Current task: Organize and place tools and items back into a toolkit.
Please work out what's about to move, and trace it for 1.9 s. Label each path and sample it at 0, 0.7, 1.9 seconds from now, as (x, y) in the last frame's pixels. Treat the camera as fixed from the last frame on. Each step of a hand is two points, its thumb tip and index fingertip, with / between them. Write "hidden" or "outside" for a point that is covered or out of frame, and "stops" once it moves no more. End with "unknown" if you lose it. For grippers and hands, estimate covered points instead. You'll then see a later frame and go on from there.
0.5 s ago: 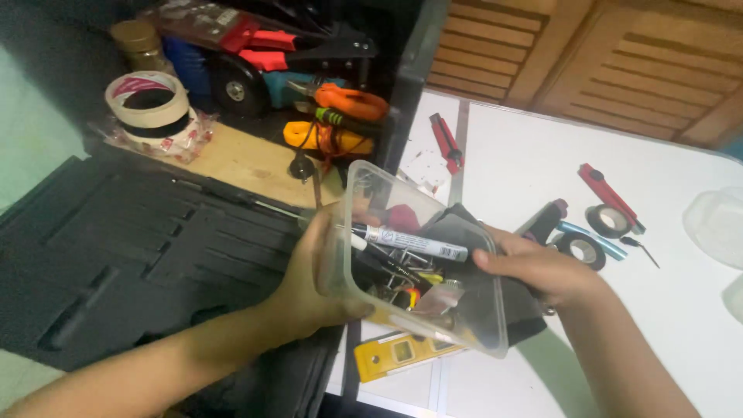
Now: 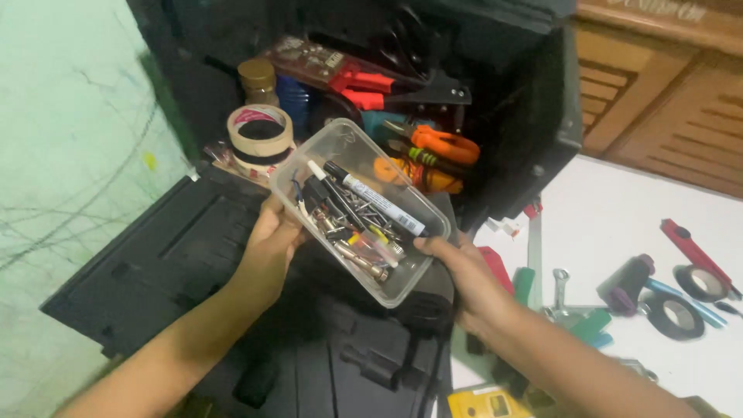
clear plastic container of screws and markers: (360, 214) (303, 44) (328, 46)
dark gray cloth: (432, 279) (388, 36) (401, 263)
left hand: (297, 214)/(300, 185) (275, 53)/(278, 46) (362, 253)/(369, 250)
right hand: (421, 242)/(417, 224) (371, 33)/(382, 28) (401, 245)/(398, 228)

